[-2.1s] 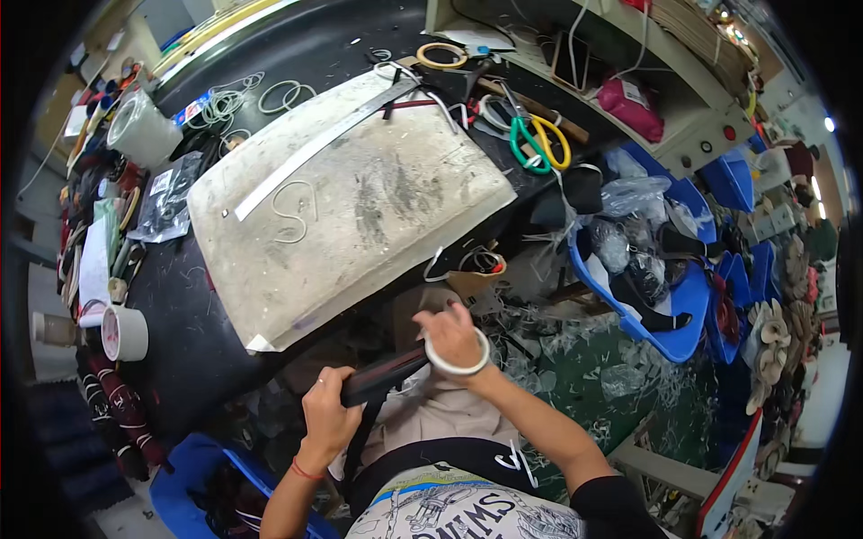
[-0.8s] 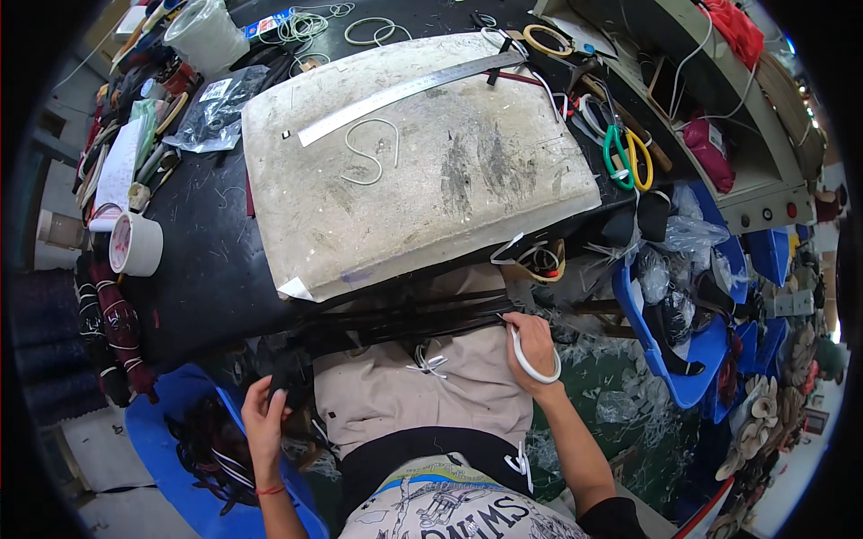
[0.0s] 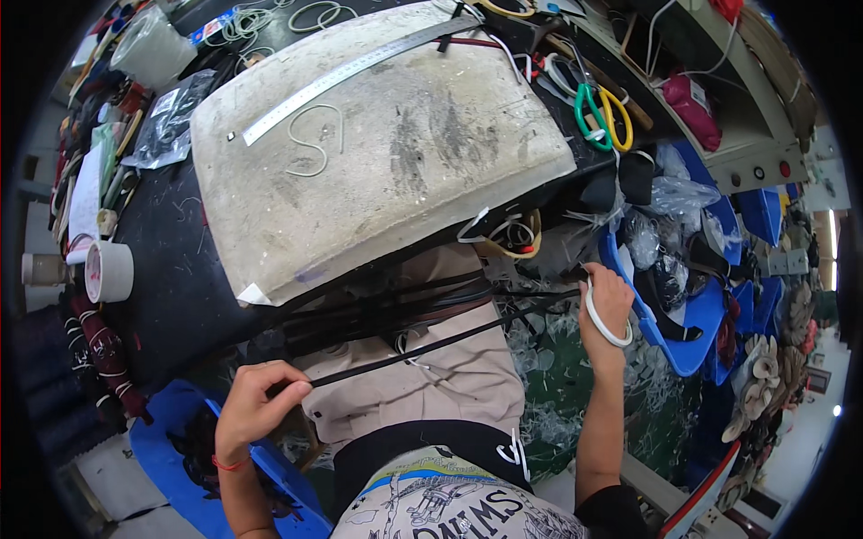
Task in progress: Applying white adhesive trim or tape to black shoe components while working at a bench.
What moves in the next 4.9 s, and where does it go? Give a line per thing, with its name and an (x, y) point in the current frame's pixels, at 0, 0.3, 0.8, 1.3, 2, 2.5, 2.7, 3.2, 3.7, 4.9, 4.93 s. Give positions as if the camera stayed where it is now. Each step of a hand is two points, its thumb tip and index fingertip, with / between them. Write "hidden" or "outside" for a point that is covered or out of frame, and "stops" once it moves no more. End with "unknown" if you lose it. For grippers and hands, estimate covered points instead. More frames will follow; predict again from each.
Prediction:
roll of thin white tape: (607, 314) (504, 356) (569, 341) (523, 339) (536, 320) (541, 310) (535, 306) (537, 304) stops
narrow black strip: (431, 346) (436, 366) (474, 327) (460, 340) (470, 329) (475, 328) (463, 332) (411, 348) stops
left hand: (306, 387)/(305, 388) (423, 374)/(417, 370) (456, 335)/(462, 329) (448, 343)/(465, 329) (453, 339)/(458, 331) (456, 333)/(451, 341) (437, 340)/(432, 347) (315, 372)/(313, 378) (316, 358)/(308, 343) (322, 384)/(316, 384) (316, 385)/(311, 384)
right hand: (583, 284)/(589, 271) (448, 355)/(443, 330) (529, 309)/(520, 308) (474, 331)/(457, 304) (490, 324)/(492, 318) (497, 315)/(486, 318) (493, 313)/(483, 319) (498, 312)/(485, 316) stops

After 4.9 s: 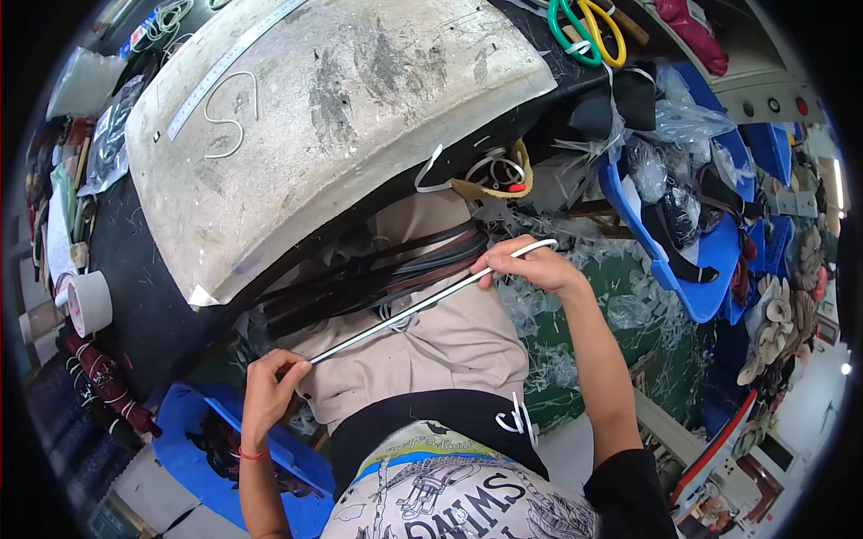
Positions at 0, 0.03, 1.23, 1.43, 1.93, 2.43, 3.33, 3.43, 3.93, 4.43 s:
narrow black strip: (396, 318) (395, 318) (404, 315) (404, 316) (409, 317) (427, 313) (437, 297) (436, 297) (451, 293) (432, 301)
left hand: (307, 366)/(303, 365) (302, 367)/(299, 366) (330, 353)/(328, 338) (326, 352)/(327, 342) (360, 353)/(358, 340) (403, 342)/(403, 326) (400, 315)/(396, 323) (393, 317)/(390, 325) (432, 306)/(427, 310) (385, 324)/(381, 331)

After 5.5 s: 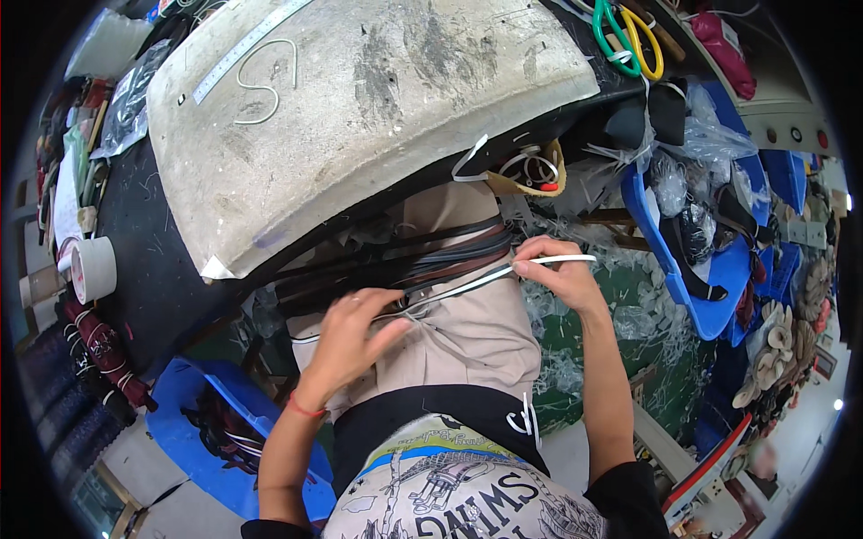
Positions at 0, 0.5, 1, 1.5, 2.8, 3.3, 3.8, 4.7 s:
roll of thin white tape: (564, 259) (567, 270) (502, 334) (759, 268) (536, 249) (532, 273) (545, 326) (587, 332)
bundle of black and brown strips: (394, 268) (394, 268) (394, 268) (394, 268) (397, 244) (381, 238) (386, 231) (386, 231)
narrow black strip: (438, 296) (447, 301) (325, 352) (361, 356) (384, 398) stops
narrow black strip: hidden hidden hidden hidden hidden hidden (467, 279) (446, 331)
left hand: (397, 322)/(393, 303) (414, 321)/(411, 317) (436, 348)/(428, 339) (233, 378)/(239, 375) (305, 307)/(304, 274) (282, 282)/(269, 255) (435, 324)/(427, 279) (402, 350)/(403, 339)
right hand: (515, 269)/(516, 266) (521, 260)/(520, 259) (459, 308)/(456, 300) (749, 220)/(748, 220) (490, 204)/(488, 185) (489, 246)/(491, 228) (501, 277)/(501, 265) (505, 297)/(523, 273)

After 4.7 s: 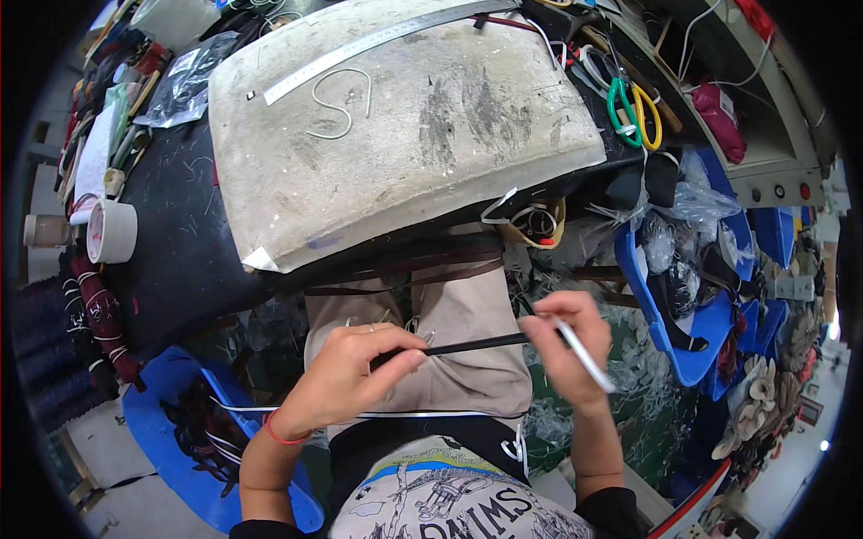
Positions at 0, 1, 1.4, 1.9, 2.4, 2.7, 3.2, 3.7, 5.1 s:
roll of thin white tape: (584, 356) (579, 324) (532, 328) (558, 316) (555, 313) (562, 293) (560, 294) (559, 297) (550, 312)
narrow black strip: (465, 346) (489, 307) (461, 319) (479, 312) (486, 309) (468, 311) (430, 317) (411, 325) (450, 321)
left hand: (427, 358)/(426, 350) (466, 315)/(472, 305) (455, 321)/(474, 310) (450, 320)/(461, 312) (471, 315)/(464, 323) (434, 319)/(428, 328) (343, 330)/(341, 337) (290, 343)/(289, 344) (416, 336)/(411, 335)
right hand: (517, 324)/(534, 305) (540, 287)/(532, 264) (479, 315)/(466, 271) (506, 319)/(512, 292) (506, 302)/(504, 303) (518, 294)/(504, 300) (522, 293)/(506, 301) (520, 299)/(506, 302) (499, 312)/(511, 310)

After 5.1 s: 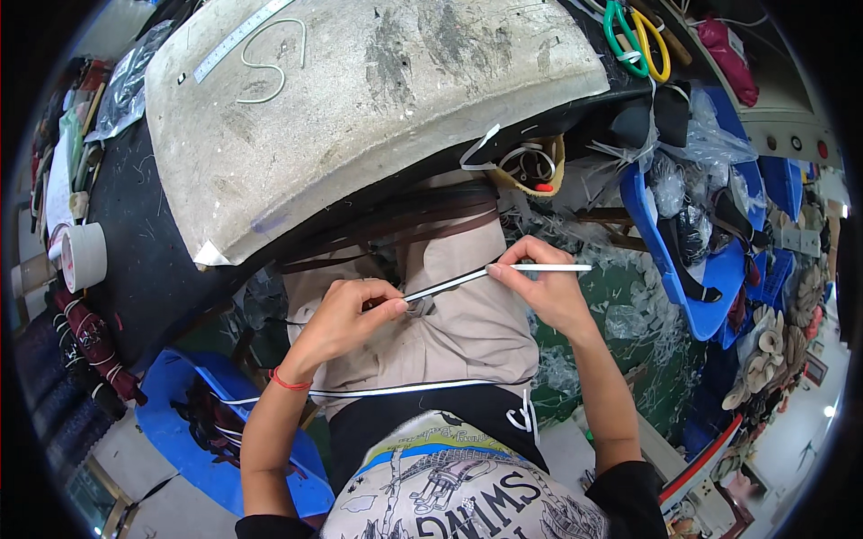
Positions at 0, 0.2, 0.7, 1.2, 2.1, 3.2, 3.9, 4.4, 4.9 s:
roll of thin white tape: (553, 268) (552, 272) (549, 270) (558, 257) (560, 255) (558, 249) stops
narrow black strip: (440, 286) (440, 289) (460, 281) (455, 277) (437, 285) (384, 294) (442, 282) (399, 298) (385, 296)
left hand: (403, 307)/(398, 304) (416, 312)/(410, 306) (449, 289)/(445, 294) (416, 291)/(407, 300) (379, 304)/(370, 311) (219, 337)/(218, 338) (410, 297)/(405, 294) (305, 333)/(302, 330) (230, 341)/(229, 340)
right hand: (495, 271)/(508, 267) (496, 269)/(510, 266) (490, 270)/(508, 266) (510, 265)/(503, 257) (511, 257)/(498, 261) (519, 252)/(501, 257) stops

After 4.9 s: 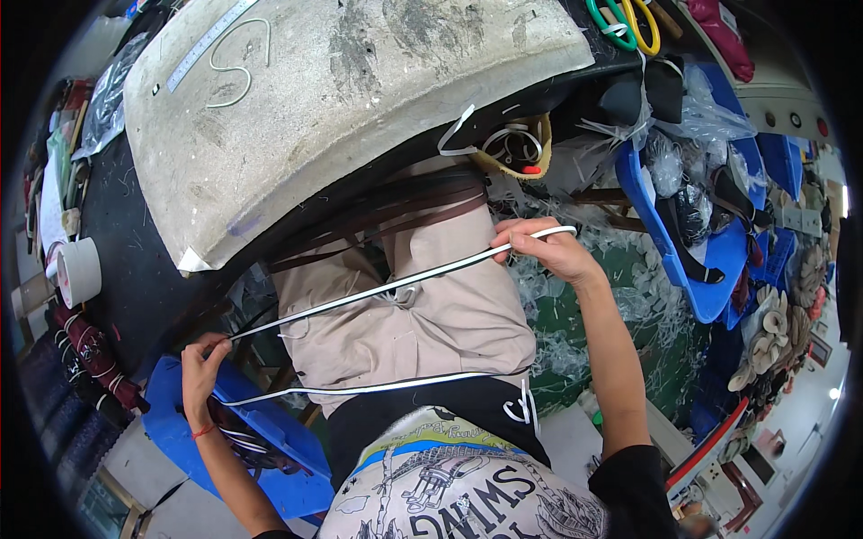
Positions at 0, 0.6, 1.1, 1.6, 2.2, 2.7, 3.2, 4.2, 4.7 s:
roll of thin white tape: (554, 232) (564, 260) (582, 270) (693, 295) (535, 236) (516, 277) (527, 215) (674, 266) (483, 329)
narrow black strip: (376, 290) (391, 290) (417, 300) (399, 344) (389, 379) stops
left hand: (226, 344)/(225, 343) (277, 315)/(276, 297) (415, 315)/(412, 308) (256, 371)/(260, 371) (347, 266)/(352, 243) (423, 236)/(426, 193) (364, 238)/(362, 219) (346, 350)/(351, 340) (354, 338)/(360, 321)
right hand: (510, 240)/(494, 246) (513, 254)/(515, 249) (572, 227)/(551, 223) (676, 262)/(667, 269) (490, 204)/(497, 181) (456, 226)/(450, 212) (483, 180)/(480, 157) (639, 221)/(654, 204) (414, 331)/(399, 300)

